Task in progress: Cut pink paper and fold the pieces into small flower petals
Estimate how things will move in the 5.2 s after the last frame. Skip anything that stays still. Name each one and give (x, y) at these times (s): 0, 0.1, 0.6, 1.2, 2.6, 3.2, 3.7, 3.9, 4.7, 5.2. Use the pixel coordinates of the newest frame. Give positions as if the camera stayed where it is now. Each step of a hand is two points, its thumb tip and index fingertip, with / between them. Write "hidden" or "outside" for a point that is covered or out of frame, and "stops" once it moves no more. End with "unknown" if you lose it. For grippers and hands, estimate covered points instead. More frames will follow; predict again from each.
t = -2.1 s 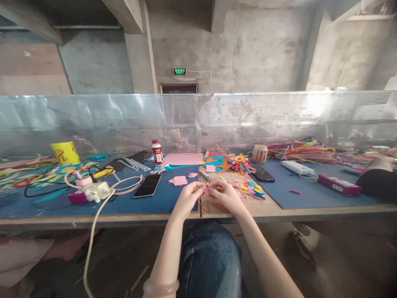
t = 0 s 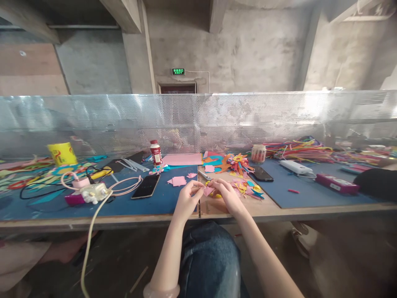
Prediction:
right hand: (215, 183)/(210, 188) (214, 184)/(210, 187) (208, 188)/(208, 191) (209, 190)/(209, 192) stops

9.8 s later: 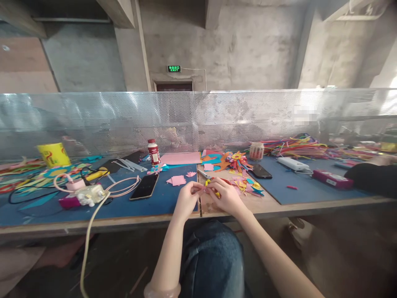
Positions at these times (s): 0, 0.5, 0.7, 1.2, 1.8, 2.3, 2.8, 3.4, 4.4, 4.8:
small folded pink paper petal: (204, 189) (204, 190) (205, 190) (203, 187) (207, 186) (198, 182) (200, 182) (204, 183) stops
left hand: (205, 189)/(204, 187) (204, 190)/(204, 187) (205, 190)/(205, 188) (205, 186)/(205, 188) (208, 190)/(212, 183) (200, 181)/(198, 183) (202, 182)/(201, 183) (204, 184)/(206, 184) stops
right hand: (211, 190)/(206, 190) (206, 192)/(207, 187) (207, 190)/(208, 190) (213, 187)/(213, 193) (207, 190)/(211, 191) (219, 179)/(217, 178) (213, 183)/(207, 176) (215, 184)/(209, 175) (210, 187)/(208, 187) (206, 193)/(205, 188)

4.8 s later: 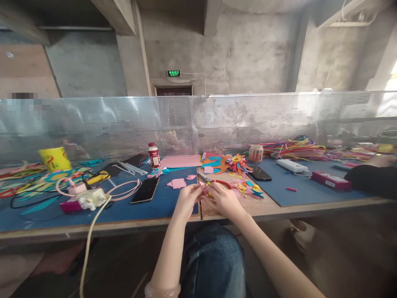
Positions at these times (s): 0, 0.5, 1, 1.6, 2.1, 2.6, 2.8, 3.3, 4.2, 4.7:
right hand: (206, 196)/(206, 190) (211, 187)/(209, 190) (208, 187)/(207, 191) (202, 187)/(199, 189) (204, 186)/(202, 189) (202, 190)/(197, 186) (200, 193)/(195, 187) (204, 186)/(203, 190) (205, 187)/(205, 193) (207, 184)/(207, 193)

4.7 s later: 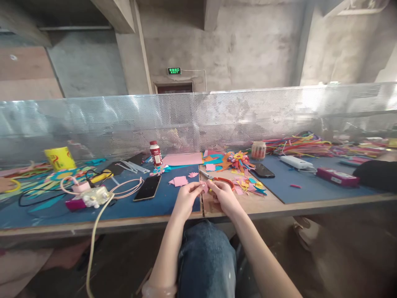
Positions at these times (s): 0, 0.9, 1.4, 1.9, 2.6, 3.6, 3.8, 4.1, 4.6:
small folded pink paper petal: (205, 187) (206, 187) (207, 188) (205, 187) (193, 176) stops
left hand: (205, 186)/(207, 184) (205, 186)/(204, 186) (206, 186)/(208, 186) (205, 188)/(205, 188) (185, 185)/(181, 185) (182, 177)/(179, 185) (180, 177)/(178, 185) (180, 177)/(177, 186) (177, 177)/(176, 185)
right hand: (209, 181)/(209, 190) (209, 183)/(208, 191) (209, 184)/(211, 193) (207, 186)/(208, 191) (193, 176)/(194, 176) (195, 174)/(197, 176) (200, 171)/(200, 174) (198, 174)/(197, 173) (198, 176)/(198, 176)

